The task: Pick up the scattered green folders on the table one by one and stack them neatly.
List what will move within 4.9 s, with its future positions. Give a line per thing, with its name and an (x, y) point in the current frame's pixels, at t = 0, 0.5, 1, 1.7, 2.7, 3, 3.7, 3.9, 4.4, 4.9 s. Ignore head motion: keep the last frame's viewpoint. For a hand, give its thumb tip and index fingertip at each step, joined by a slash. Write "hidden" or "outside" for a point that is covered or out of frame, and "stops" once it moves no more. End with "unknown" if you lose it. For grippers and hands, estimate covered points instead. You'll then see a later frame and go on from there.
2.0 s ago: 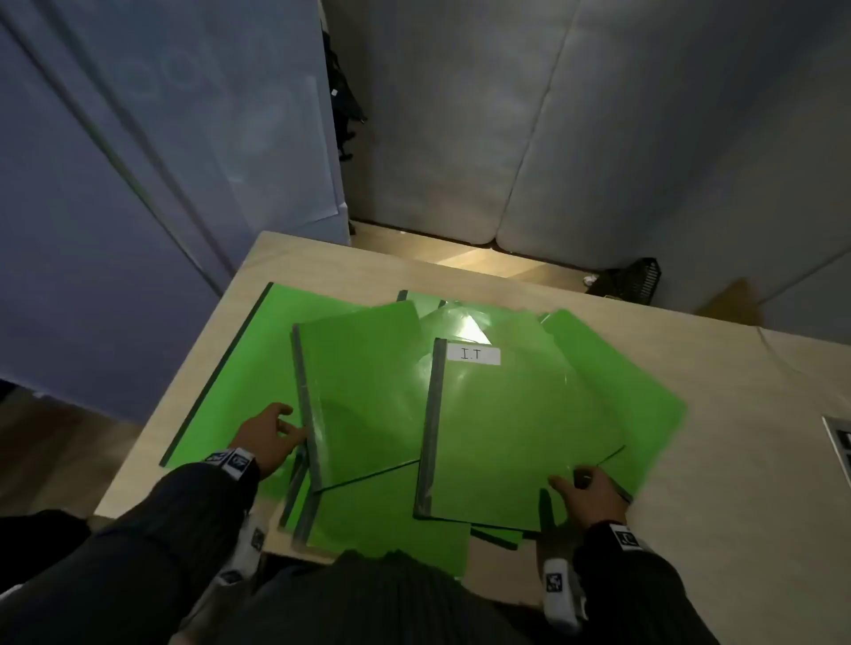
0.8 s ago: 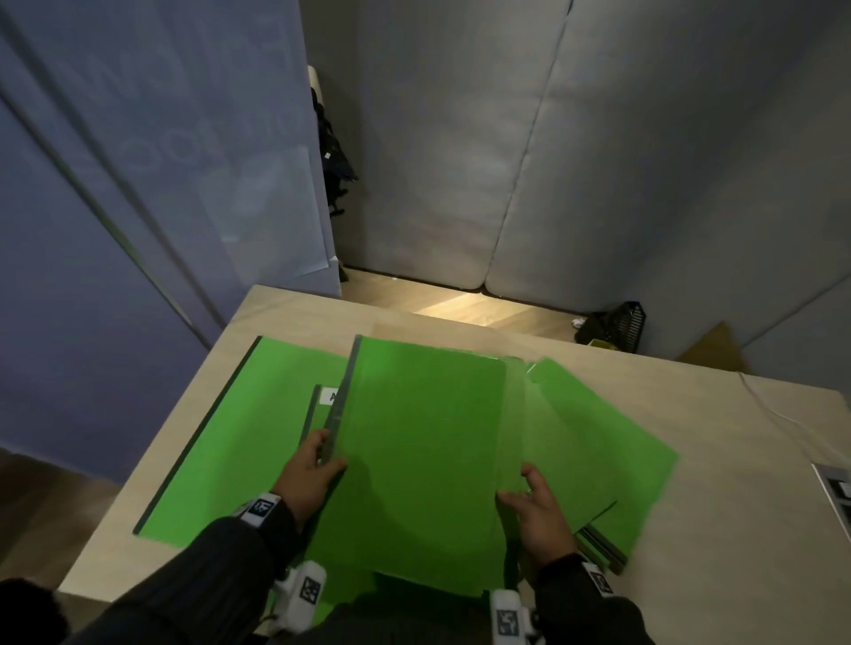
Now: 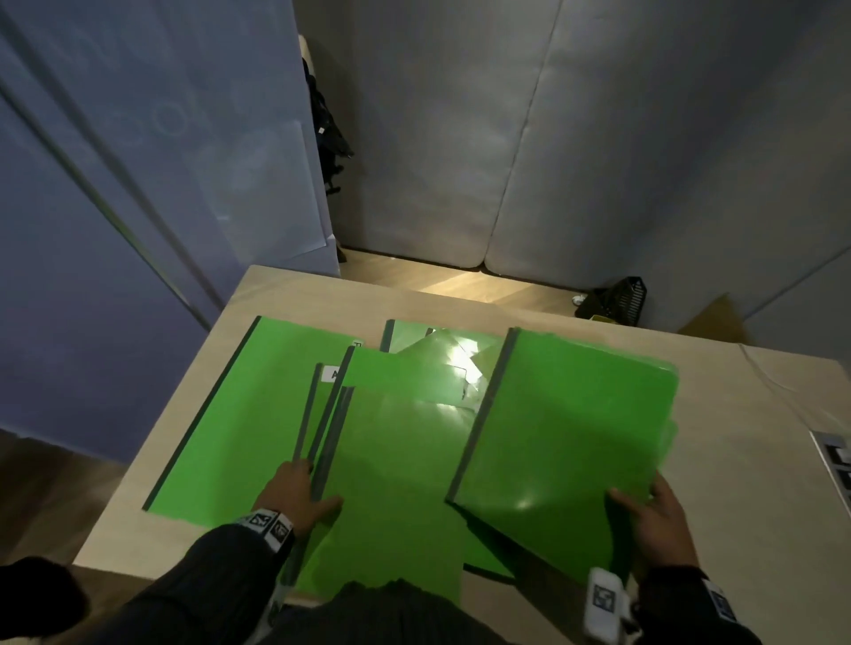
plain green folder with grey spine: (565, 446) (598, 483) (591, 490) (568, 425) hidden hidden hidden hidden hidden hidden
plain green folder with grey spine: (388, 492) (406, 499) (354, 440) (477, 451) (569, 493) (528, 483) hidden hidden hidden hidden
green folder with black scribbles: hidden hidden (427, 519) hidden (337, 410) (360, 380) (496, 490) (533, 501) (577, 504) (468, 454)
large bright green folder: (392, 372) (392, 372) (392, 372) (392, 372) (392, 372) (392, 372) (392, 372) (390, 472) (383, 454) (362, 393)
green folder with torn white label: hidden hidden hidden hidden hidden hidden hidden hidden (479, 414) (460, 423)
left hand: (342, 500)/(310, 467) (333, 483)/(321, 483) (258, 401)/(263, 404) (404, 445)/(393, 410) (278, 398)/(271, 380) (281, 368)/(285, 354) (411, 462)/(402, 425) (351, 476)/(316, 428) (311, 440)/(309, 434) (317, 402)/(322, 380)
right hand: (613, 497)/(615, 461) (647, 541)/(650, 504) (646, 552)/(652, 517) (555, 485)/(533, 467) (629, 562)/(630, 517) (583, 532)/(577, 491) (565, 522)/(561, 498) (612, 547)/(599, 517) (657, 559)/(646, 527) (546, 473)/(543, 450)

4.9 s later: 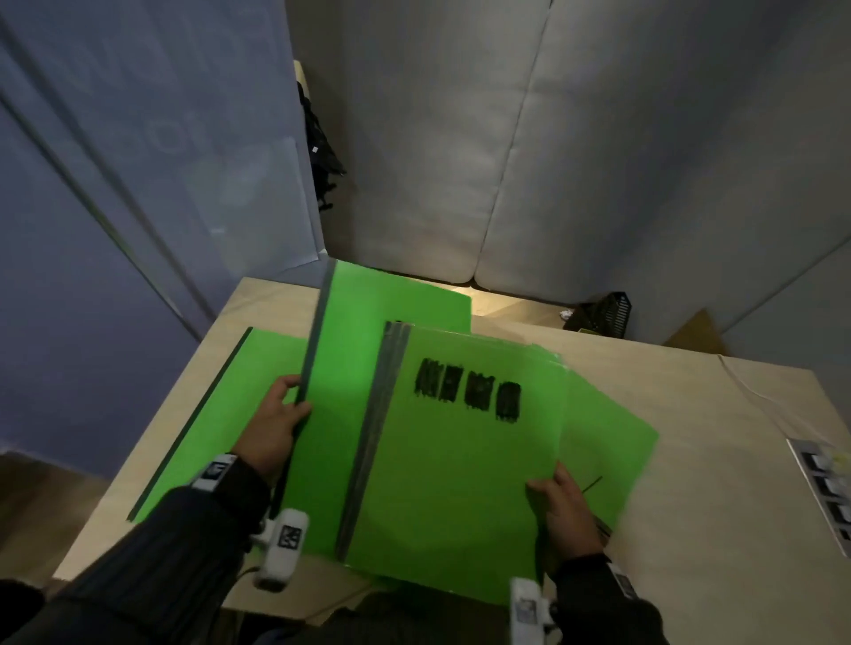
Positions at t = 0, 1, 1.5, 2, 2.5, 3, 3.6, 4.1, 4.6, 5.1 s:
green folder with black scribbles: (455, 460) (204, 467) (245, 464) (336, 342) hidden hidden hidden hidden hidden hidden
large bright green folder: (348, 392) (158, 344) (208, 338) (342, 319) (224, 342) (174, 341) (219, 331) (278, 310) (164, 343) (29, 347)
green folder with torn white label: (447, 430) (412, 447) (451, 430) (345, 465) (272, 471) (238, 465) (261, 467) (201, 403) (71, 458) hidden
green folder marked Task List: hidden (497, 409) (497, 409) (497, 409) (493, 444) (451, 432) (463, 395) (312, 424) (218, 458) (120, 445)
large bright green folder: hidden hidden hidden hidden (432, 509) (432, 509) (432, 509) (432, 509) (444, 452) (478, 446)
left hand: (305, 408)/(311, 386) (144, 482)/(127, 466) (185, 462)/(179, 457) (310, 445)/(292, 447) (209, 468)/(215, 463) (175, 466)/(184, 464) (206, 467)/(212, 463) (226, 422)/(257, 448) (151, 496)/(150, 512) (43, 514)/(88, 508)
right hand: (530, 475)/(527, 454) (445, 456)/(493, 425) (500, 443)/(528, 434) (407, 482)/(412, 465) (516, 468)/(574, 434) (499, 441)/(521, 439) (526, 416)/(531, 407) (400, 450)/(393, 438) (467, 464)/(520, 466) (518, 463)/(552, 448)

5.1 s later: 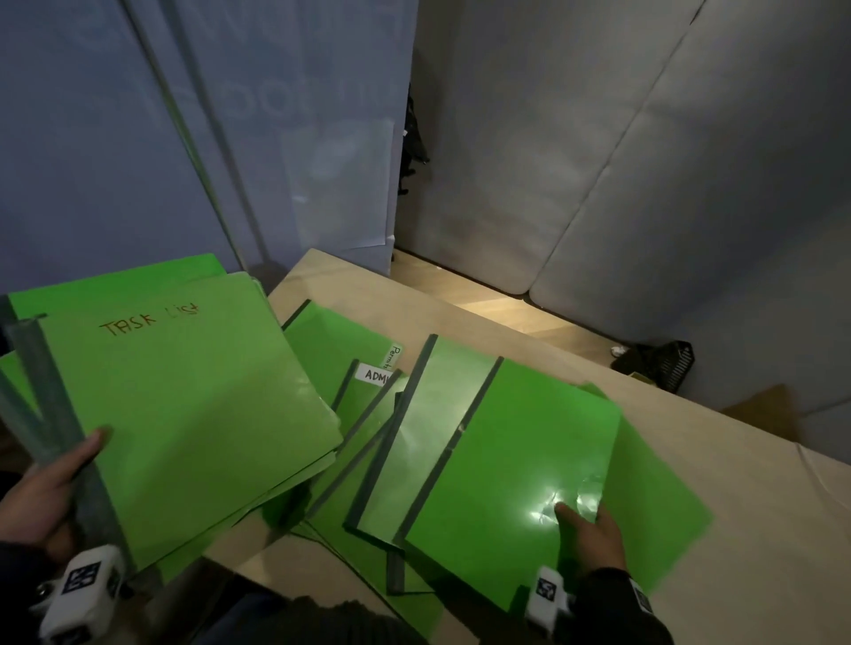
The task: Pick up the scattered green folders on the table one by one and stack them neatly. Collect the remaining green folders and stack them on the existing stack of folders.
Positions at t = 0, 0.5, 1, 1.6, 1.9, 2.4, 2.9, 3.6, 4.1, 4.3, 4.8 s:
large bright green folder: (117, 283) (139, 298) (139, 309) (175, 276) (290, 243) (395, 301) (416, 261) (453, 384) (454, 357) (438, 318) (283, 326)
green folder marked Task List: (186, 412) (200, 431) (202, 436) (232, 421) (311, 416) (392, 458) (413, 421) (433, 468) (430, 458) (413, 449) (321, 458)
large bright green folder: (512, 479) (466, 469) (457, 479) (563, 492) (551, 465) (486, 316) (552, 305) hidden hidden hidden hidden
large pale green folder: (425, 432) (397, 425) (392, 436) (506, 412) (487, 364) hidden hidden hidden hidden hidden hidden
small bunch of green folders: (652, 499) (652, 499) (652, 499) (652, 499) (652, 499) (652, 499) (652, 499) (652, 499) (652, 499) (652, 499) (627, 493)
left hand: (97, 443)/(136, 448) (105, 450)/(120, 455) (126, 449)/(153, 454) (119, 427)/(161, 432) (206, 405)/(240, 418) (319, 438)/(308, 419) (347, 439)/(331, 401) (381, 443)/(375, 404) (383, 444)/(377, 414) (369, 425)/(362, 406) (281, 424)/(257, 461)
right hand: (554, 511)/(592, 503) (511, 496)/(534, 492) (501, 506)/(501, 506) (594, 523)/(628, 532) (574, 484)/(610, 476) (452, 448)/(462, 422) (467, 473)/(487, 422) (500, 491)/(505, 456) (487, 476)/(499, 434) (512, 488)/(529, 463) (604, 554)/(660, 598)

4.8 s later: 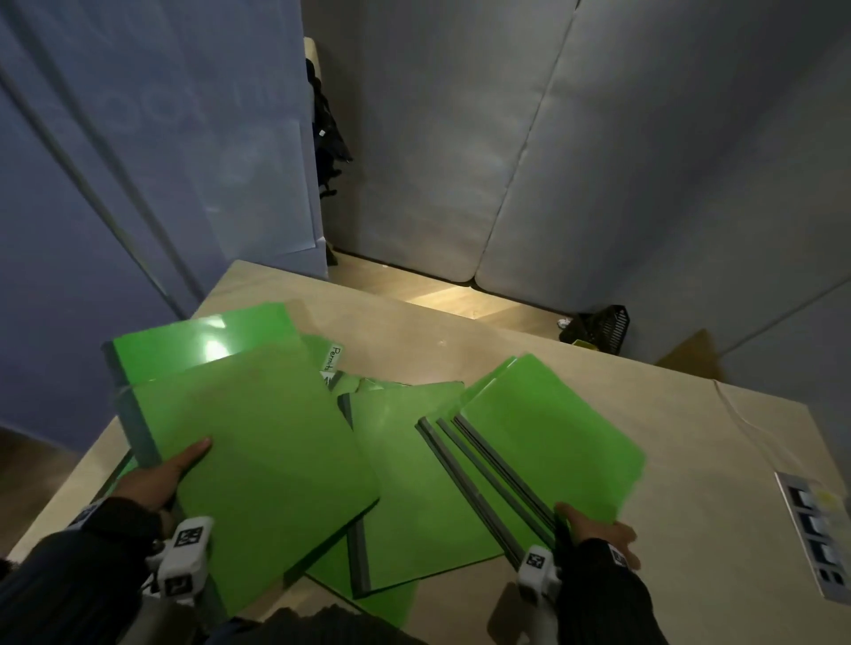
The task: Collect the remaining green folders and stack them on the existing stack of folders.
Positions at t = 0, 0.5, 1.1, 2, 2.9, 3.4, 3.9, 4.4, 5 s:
large bright green folder: (199, 340) (240, 360) hidden hidden hidden hidden hidden hidden hidden
green folder marked Task List: (253, 468) (278, 482) (283, 517) hidden hidden hidden hidden hidden hidden
small bunch of green folders: (548, 446) (541, 441) (311, 429) (210, 469) (212, 515) hidden hidden hidden hidden
plain green folder with grey spine: (472, 485) (472, 485) (472, 485) (512, 455) (274, 431) (195, 463) (280, 438) (363, 499) (375, 482)
left hand: (210, 441)/(190, 484) (236, 448)/(210, 476) (254, 412)/(264, 435) (151, 474)/(136, 478) (228, 455)/(221, 454) (243, 465)/(215, 454) (267, 459)/(253, 405) (332, 486)/(333, 456) (343, 490)/(340, 448)
right hand: (552, 509)/(607, 539) (564, 503)/(558, 502) (345, 492)/(383, 489) (488, 549)/(534, 501) (326, 505)/(335, 499) (232, 515)/(269, 489) (393, 448)/(418, 407) (432, 490)/(441, 493) (444, 507)/(442, 480)

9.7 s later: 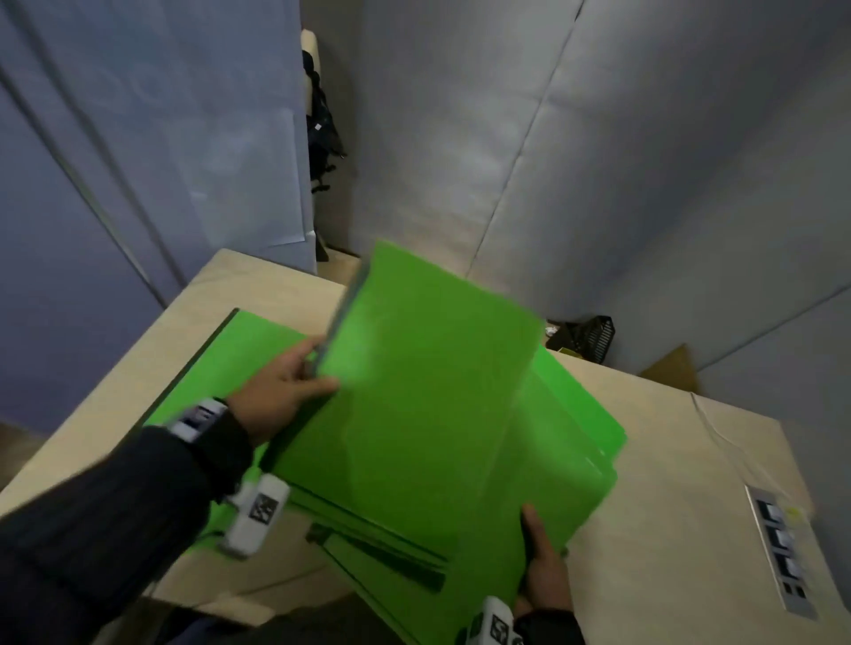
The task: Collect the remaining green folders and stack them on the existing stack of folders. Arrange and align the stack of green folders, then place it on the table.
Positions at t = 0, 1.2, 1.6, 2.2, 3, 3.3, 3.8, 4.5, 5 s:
bunch of green folders including Admin folder: hidden hidden hidden hidden (424, 433) (404, 462) (381, 469) (380, 483) (376, 486)
large green folder labelled Permits: (233, 366) hidden hidden hidden (463, 257) (431, 338) (417, 346) (418, 362) (421, 357)

